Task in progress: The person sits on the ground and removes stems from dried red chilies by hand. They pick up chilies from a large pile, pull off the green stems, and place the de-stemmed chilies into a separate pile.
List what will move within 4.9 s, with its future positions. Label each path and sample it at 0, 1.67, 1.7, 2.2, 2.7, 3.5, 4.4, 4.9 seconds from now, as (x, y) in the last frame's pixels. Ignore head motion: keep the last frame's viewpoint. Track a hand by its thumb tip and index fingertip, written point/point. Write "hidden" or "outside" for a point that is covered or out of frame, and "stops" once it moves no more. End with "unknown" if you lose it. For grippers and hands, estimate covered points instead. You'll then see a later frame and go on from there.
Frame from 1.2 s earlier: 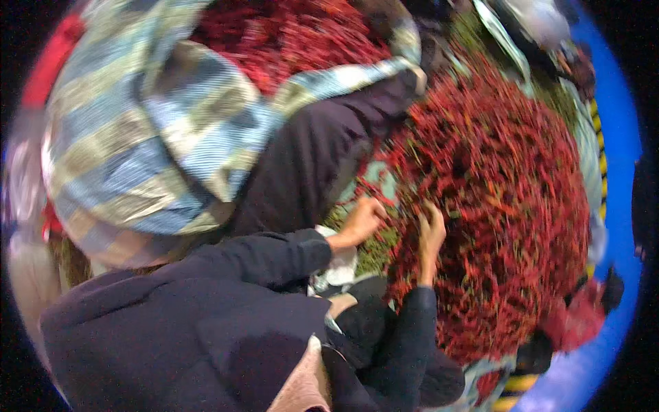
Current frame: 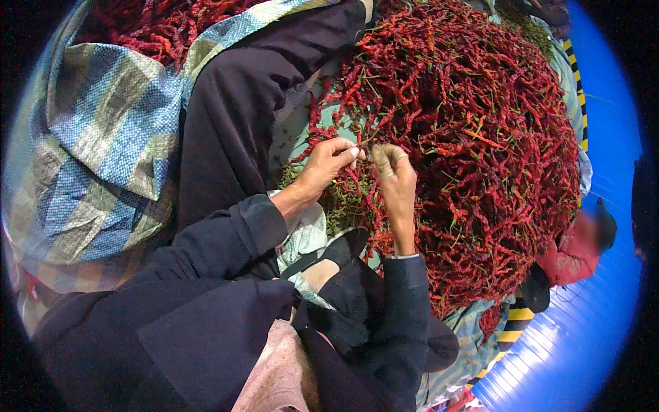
bunch of dried red chilies: (356, 153) hidden hidden (350, 171) (344, 159) (337, 157) (322, 155) (333, 140)
left hand: (359, 152)/(363, 154) (361, 143)/(368, 139) (361, 144)/(367, 143) (367, 168)/(361, 170) (362, 159)/(360, 158) (349, 161)/(350, 168) (336, 165)/(346, 164) (352, 136)/(352, 146)
right hand: (373, 152)/(373, 154) (360, 148)/(362, 143) (360, 149)/(361, 144) (373, 145)/(368, 151) (371, 140)/(369, 150) (360, 145)/(363, 155) (377, 108)/(377, 106) (363, 129)/(362, 135)

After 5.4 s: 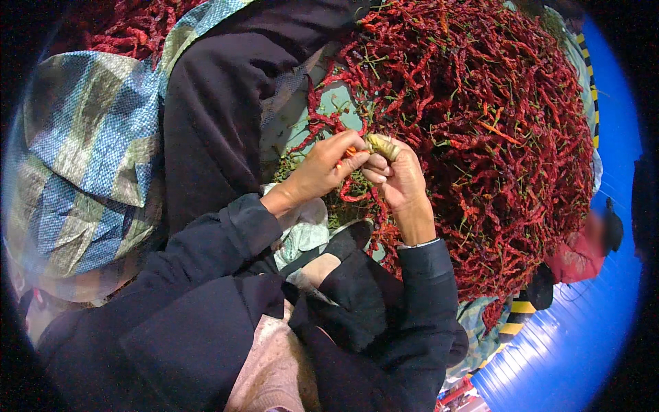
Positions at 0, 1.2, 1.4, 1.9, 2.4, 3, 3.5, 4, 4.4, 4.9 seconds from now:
bunch of dried red chilies: (349, 154) (341, 126) (345, 134) (345, 154) (321, 142) (325, 138) (332, 147) (323, 149) (317, 142) (330, 156)
left hand: (364, 154)/(359, 152) (371, 133)/(367, 124) (374, 141)/(365, 139) (368, 152)/(365, 158) (340, 121)/(330, 135) (333, 115)/(344, 115) (349, 131)/(354, 130) (334, 130)/(341, 132) (334, 129)/(329, 130) (341, 132)/(352, 135)
right hand: (377, 139)/(372, 140) (379, 131)/(377, 121) (374, 138)/(372, 129) (381, 129)/(377, 138) (374, 155)/(373, 146) (367, 114)/(368, 107) (351, 127)/(362, 121) (378, 149)/(376, 150) (357, 110)/(368, 114) (354, 177)/(348, 164)

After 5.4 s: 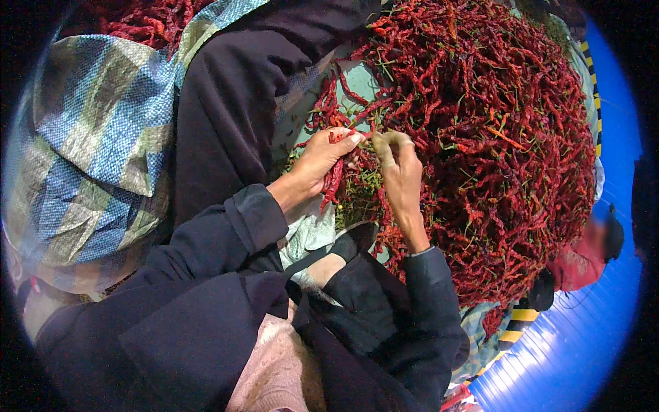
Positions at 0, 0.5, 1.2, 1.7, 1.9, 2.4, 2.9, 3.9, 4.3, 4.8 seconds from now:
bunch of dried red chilies: (338, 163) (338, 163) (325, 152) (337, 145) (340, 145) (353, 155) (327, 154) (340, 169) (343, 173) (342, 178)
left hand: (357, 135)/(363, 140) (365, 142)/(364, 146) (352, 138)/(339, 137) (357, 122)/(360, 119) (363, 124)/(365, 122) (377, 161)/(375, 164) (352, 141)/(341, 140) (364, 149)/(366, 148) (370, 155)/(368, 158) (374, 182)/(372, 182)
right hand: (375, 139)/(381, 141) (379, 130)/(379, 139) (384, 122)/(383, 111) (370, 130)/(375, 123) (357, 145)/(360, 141) (382, 129)/(378, 139) (371, 101)/(374, 90) (391, 147)/(393, 138) (378, 145)/(377, 146) (383, 156)/(380, 160)

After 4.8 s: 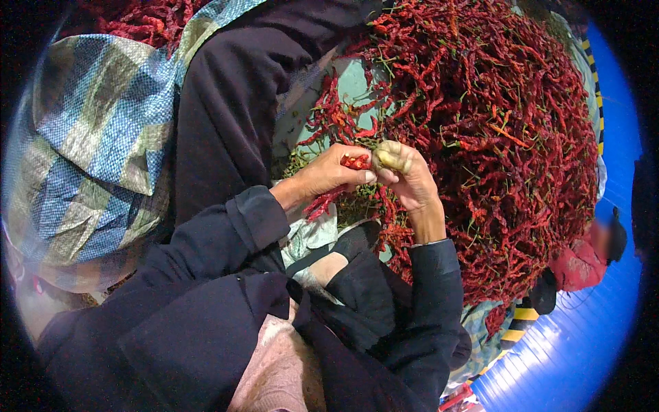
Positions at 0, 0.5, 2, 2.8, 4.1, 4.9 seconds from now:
bunch of dried red chilies: (343, 175) (338, 164) (347, 170) (334, 166) (350, 173) (356, 174)
left hand: (375, 179)/(372, 179) (365, 154)/(359, 149) (373, 163)/(376, 158) (357, 147)/(357, 142) (383, 163)/(380, 158) (378, 186)/(373, 181)
right hand: (383, 153)/(381, 156) (403, 104)/(394, 110) (383, 145)/(387, 145) (404, 164)/(401, 164) (394, 144)/(397, 140) (396, 159)/(392, 164)

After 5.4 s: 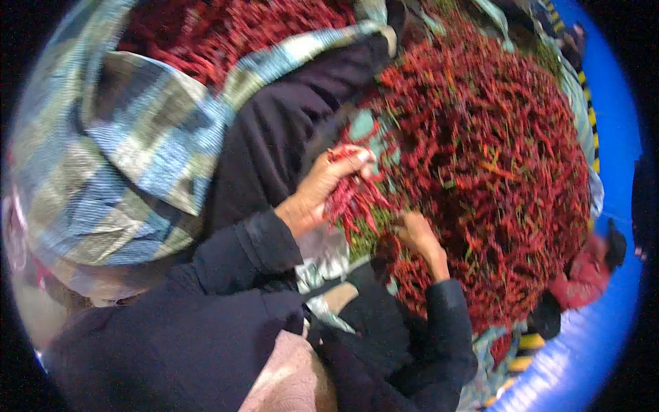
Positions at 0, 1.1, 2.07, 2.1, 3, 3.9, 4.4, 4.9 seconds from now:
small bunch of dried red chilies: hidden hidden (372, 181) (372, 182) (341, 175) (381, 187) (369, 191) (333, 174)
left hand: (363, 155)/(371, 159) outside (383, 171)/(382, 177) (383, 172)/(382, 181) (357, 175)/(356, 173) (392, 197)/(395, 181) (379, 173)/(383, 186) (347, 171)/(353, 175)
right hand: (394, 230)/(395, 221) (380, 206)/(381, 200) (384, 173)/(384, 167) (384, 175)/(383, 168) (400, 179)/(398, 175) (390, 197)/(393, 194) (387, 229)/(378, 210) (367, 163)/(376, 160)

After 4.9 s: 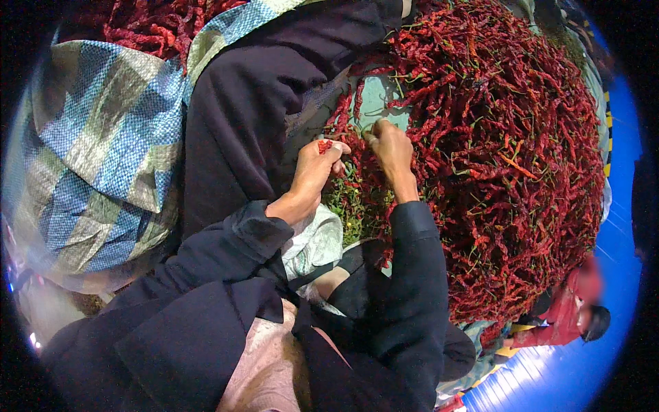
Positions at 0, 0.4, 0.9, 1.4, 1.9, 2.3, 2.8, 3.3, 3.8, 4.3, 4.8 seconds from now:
small bunch of dried red chilies: (326, 149) (331, 148) (329, 149) (316, 132) (317, 145) (317, 156) (319, 164) (320, 164) (325, 159) (358, 165) (364, 163)
discolored dried chili: hidden (393, 133) (398, 181) (426, 350) hidden hidden hidden hidden hidden hidden hidden
left hand: (343, 147)/(350, 151) (348, 148)/(354, 150) (344, 145)/(351, 148) (334, 138)/(340, 139) (330, 138)/(334, 134) (331, 154)/(335, 158) (331, 160)/(336, 163) (334, 158)/(338, 162) (340, 152)/(345, 156) (374, 142)/(385, 147) (381, 168)/(380, 178)
right hand: (369, 135)/(379, 131) (399, 136)/(403, 134) (403, 187)/(408, 184) (428, 351)/(428, 352) (430, 342)/(429, 338) (423, 196)/(421, 189) (389, 139)/(396, 119) (396, 102)/(401, 103) (405, 104)/(410, 103) (376, 187)/(376, 174) (393, 155)/(386, 154)

